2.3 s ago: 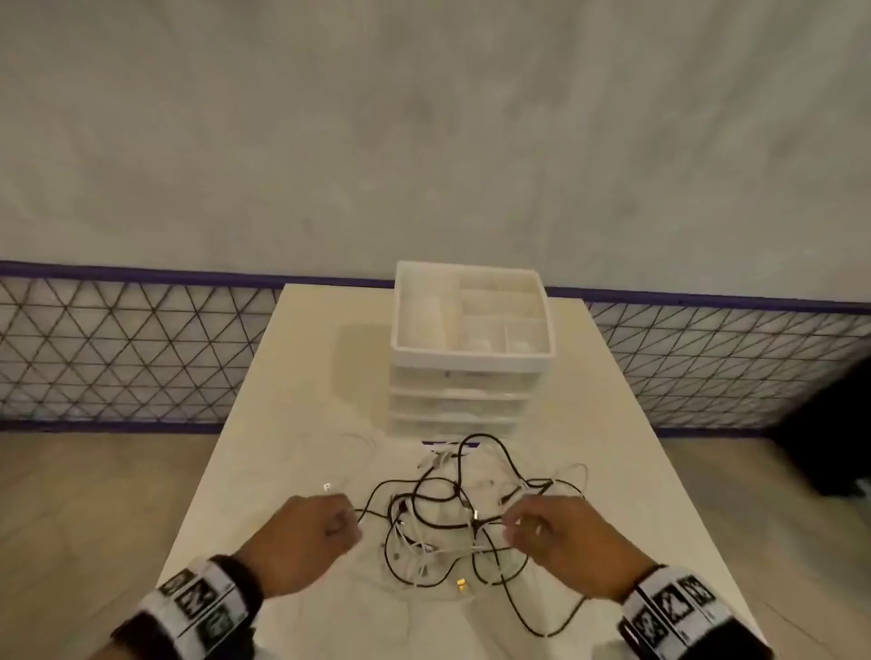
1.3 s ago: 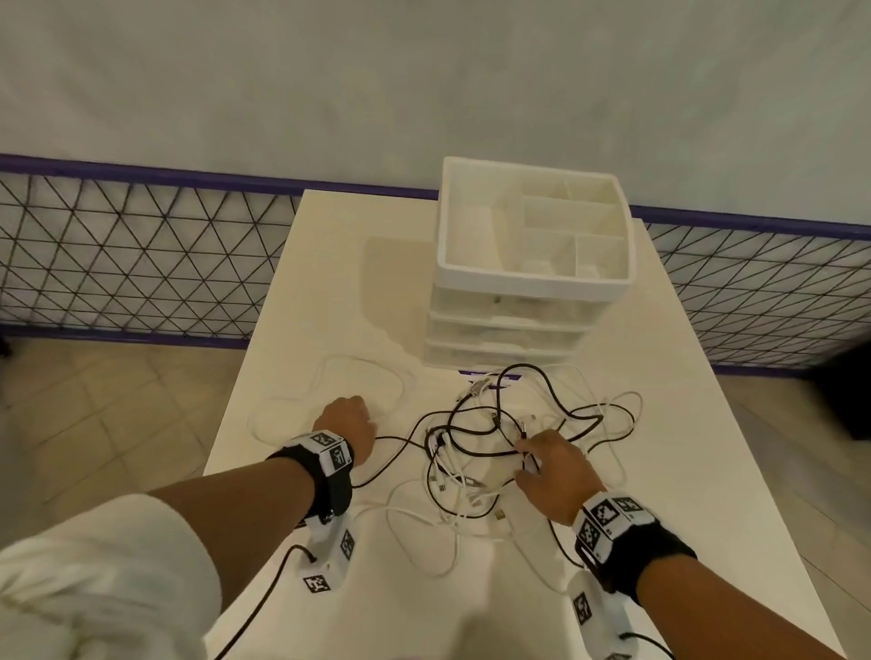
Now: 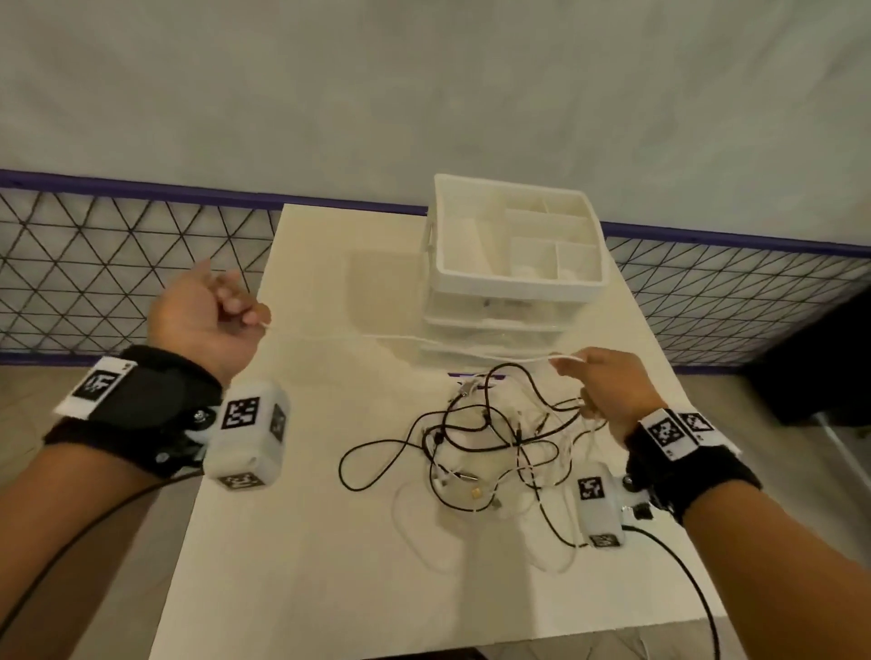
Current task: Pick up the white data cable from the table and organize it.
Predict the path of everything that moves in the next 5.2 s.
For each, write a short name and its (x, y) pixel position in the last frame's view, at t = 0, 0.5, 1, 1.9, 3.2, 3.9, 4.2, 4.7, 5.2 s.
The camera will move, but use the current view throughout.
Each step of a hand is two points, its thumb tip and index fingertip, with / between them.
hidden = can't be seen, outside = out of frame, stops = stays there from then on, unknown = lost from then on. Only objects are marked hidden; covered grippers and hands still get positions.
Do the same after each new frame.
white data cables: (456, 354) (495, 463) (496, 465) (461, 385) (489, 447) (447, 407) (461, 407) (452, 421) (482, 363)
left hand: (214, 268)/(233, 271) (358, 356)/(368, 347) (395, 341)/(413, 337) (348, 291)/(364, 298) (415, 312)/(411, 341) (441, 338)/(451, 351) (395, 333)/(406, 332) (309, 277)/(320, 295) (410, 304)/(416, 318)
right hand: (550, 359)/(563, 379) (594, 395)/(587, 381) (521, 565)/(534, 554) (518, 412)/(509, 392) (579, 433)/(597, 388) (490, 441)/(460, 443) (515, 443)/(545, 476) (593, 395)/(600, 413) (559, 364)/(565, 380)

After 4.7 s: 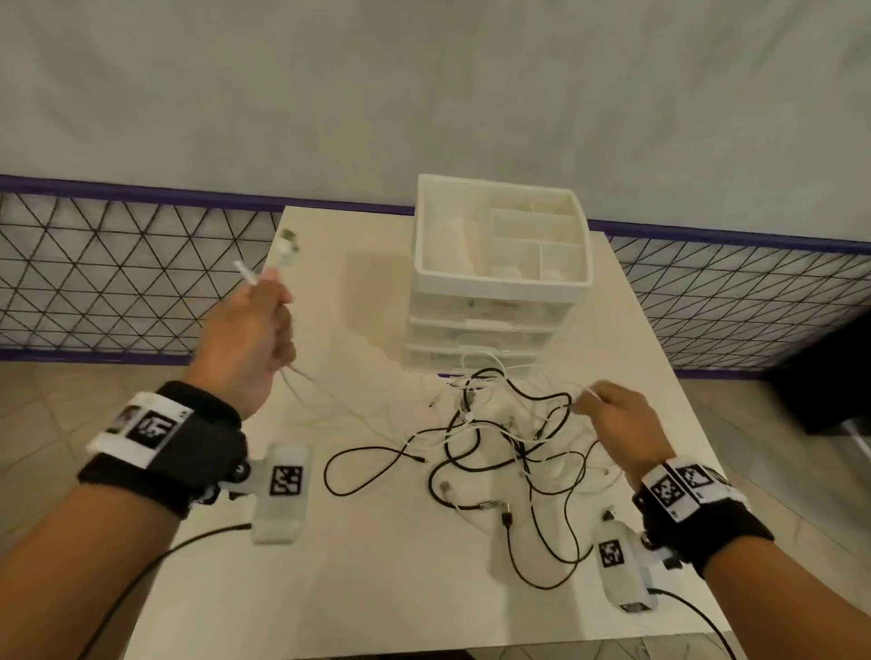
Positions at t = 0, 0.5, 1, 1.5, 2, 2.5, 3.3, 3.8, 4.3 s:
white data cables: (422, 422) (451, 364) (468, 386) (444, 363) (404, 372) (458, 355) (452, 393) (456, 419) (416, 388)
left hand: (278, 277)/(288, 295) (378, 304)/(386, 318) (391, 355)/(401, 365) (441, 375)/(436, 404) (284, 259)/(290, 279) (441, 324)/(430, 349) (391, 334)/(399, 357) (473, 318)/(485, 361) (326, 278)/(334, 285)
right hand: (573, 399)/(580, 417) (530, 366)/(538, 383) (484, 493)/(477, 487) (468, 376)/(464, 385) (541, 396)/(556, 421) (495, 357)/(493, 374) (512, 508)/(514, 489) (472, 345)/(456, 339) (570, 391)/(590, 428)

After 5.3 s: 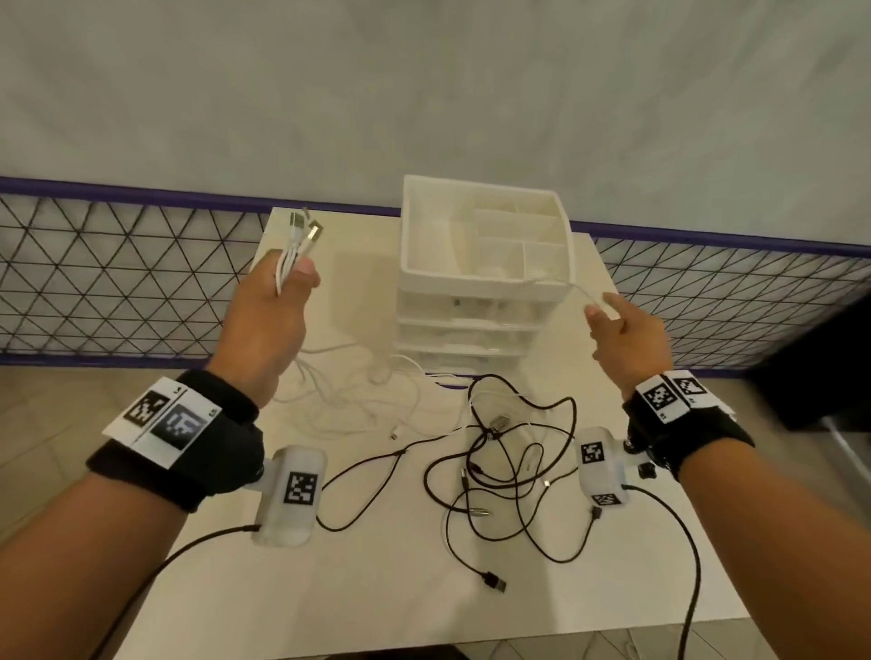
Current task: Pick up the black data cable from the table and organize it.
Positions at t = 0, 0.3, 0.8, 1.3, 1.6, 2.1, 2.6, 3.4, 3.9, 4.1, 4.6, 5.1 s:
white data cables: (361, 381) (368, 394) (377, 411) (371, 392) (382, 418) (361, 407) (350, 401) (414, 415) (445, 386) (415, 394) (356, 395) (375, 409)
black data cables: (497, 463) (489, 459) (487, 418) (442, 373) (451, 357) (425, 294) (403, 311) (467, 428) (472, 391) (434, 392) (429, 362) (451, 423)
left hand: (303, 256)/(319, 275) (348, 309)/(358, 312) (371, 318)/(377, 331) (320, 266)/(327, 280) (380, 277)/(388, 284) (287, 233)/(300, 236) (243, 231)/(255, 240) (427, 358)/(428, 374) (460, 346)/(464, 363) (424, 279)/(443, 292) (271, 242)/(291, 259) (344, 276)/(352, 289)
right hand: (587, 305)/(601, 296) (500, 477)/(491, 476) (528, 330)/(519, 330) (496, 390)/(501, 406) (511, 332)/(523, 369) (547, 319)/(557, 356) (566, 358)/(578, 386) (445, 559)/(466, 548) (503, 331)/(501, 332) (425, 403)/(428, 380) (533, 386)/(540, 422) (496, 529)/(491, 513)

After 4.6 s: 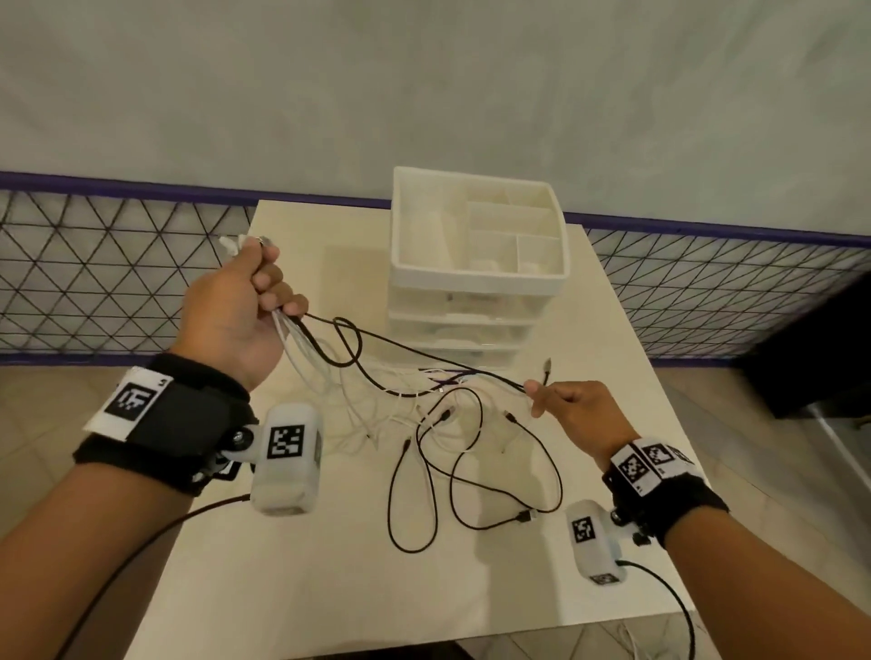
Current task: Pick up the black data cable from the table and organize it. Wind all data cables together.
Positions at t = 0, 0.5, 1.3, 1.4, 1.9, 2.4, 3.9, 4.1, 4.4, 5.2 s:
white data cables: (347, 395) (367, 409) (353, 411) (361, 415) (375, 416) (375, 413) (427, 340) (428, 349) (432, 345) (403, 356)
black data cables: (422, 361) (444, 423) (425, 415) (429, 407) (428, 396) (433, 406) (427, 326) (428, 335) (432, 338) (407, 345)
left hand: (254, 238)/(276, 255) (332, 273)/(341, 285) (345, 294)/(347, 306) (366, 304)/(365, 318) (341, 290)/(352, 308) (323, 267)/(334, 295) (238, 198)/(271, 231) (252, 202)/(280, 242) (275, 244)/(278, 262) (297, 279)/(310, 289)
right hand: (528, 381)/(535, 417) (491, 525)/(486, 509) (453, 405)/(444, 422) (478, 344)/(463, 356) (477, 408)/(468, 413) (506, 475)/(520, 457) (551, 370)/(548, 366) (564, 372)/(560, 357) (569, 343)/(568, 342) (467, 379)/(503, 411)

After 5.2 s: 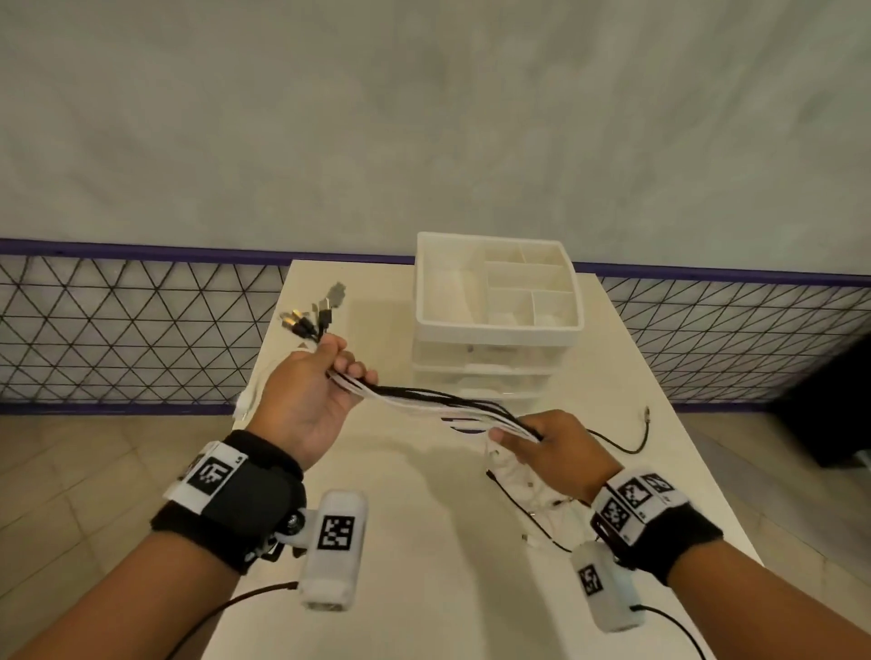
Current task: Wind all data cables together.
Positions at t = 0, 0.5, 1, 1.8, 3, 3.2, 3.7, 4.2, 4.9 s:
white data cables: (429, 408) (470, 410) (447, 302) (457, 364) (473, 415) (488, 418) (542, 505) (541, 514) (533, 523)
black data cables: (433, 397) (472, 401) (460, 319) (466, 378) (487, 426) (481, 422) (542, 509) (541, 514) (533, 523)
left hand: (333, 338)/(345, 347) (510, 418)/(487, 374) (401, 280)/(383, 322) (430, 350)/(414, 389) (479, 427)/(464, 416) (455, 409)/(473, 421) (439, 386)/(462, 401) (461, 403)/(465, 423) (448, 374)/(451, 409)
right hand: (490, 429)/(526, 462) (476, 421)/(486, 436) (561, 454)/(564, 457) (590, 400)/(613, 354) (469, 431)/(456, 414) (477, 427)/(470, 421) (494, 384)/(480, 416) (487, 395)/(474, 408) (465, 421)/(442, 387)

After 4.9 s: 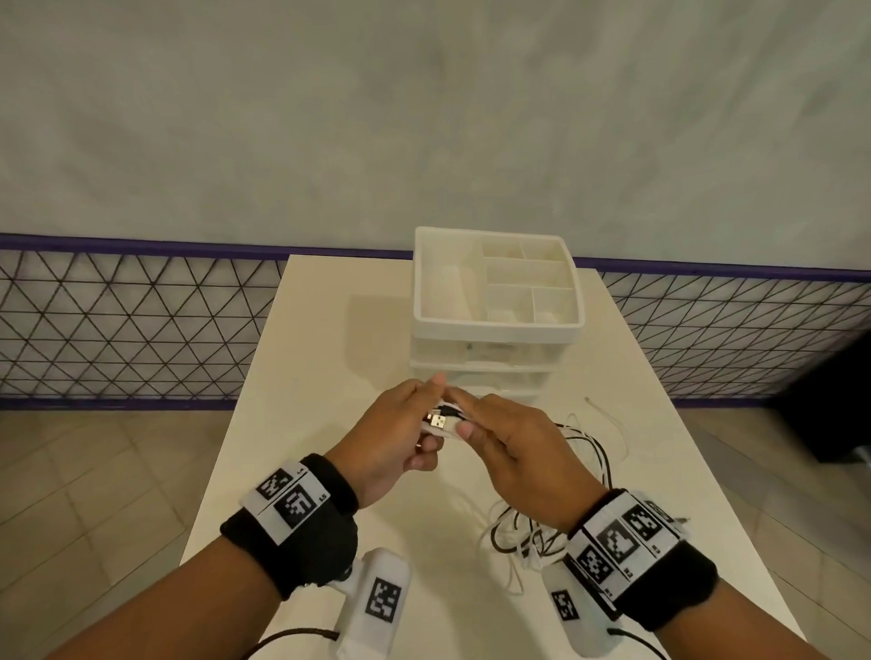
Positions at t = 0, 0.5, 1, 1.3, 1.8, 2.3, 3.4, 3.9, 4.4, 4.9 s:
white data cables: (531, 524) (524, 523) (527, 526) (525, 523) (516, 505) (512, 506) (498, 377) (485, 399) (479, 426) (465, 349)
black data cables: (531, 524) (527, 523) (527, 522) (522, 520) (516, 505) (512, 506) (505, 372) (499, 413) (469, 419) (466, 338)
left hand: (445, 373)/(448, 408) (459, 376)/(476, 407) (447, 370)/(448, 408) (446, 369)/(447, 395) (450, 347)/(450, 375) (448, 348)/(447, 378) (478, 355)/(450, 395) (437, 358)/(416, 398) (447, 347)/(425, 396) (436, 332)/(436, 367)
right hand: (462, 421)/(439, 385) (450, 422)/(452, 394) (465, 422)/(454, 416) (460, 414)/(473, 451) (464, 380)/(475, 417) (462, 378)/(451, 399) (500, 397)/(519, 406) (546, 458)/(544, 340) (483, 462)/(464, 355) (510, 360)/(488, 362)

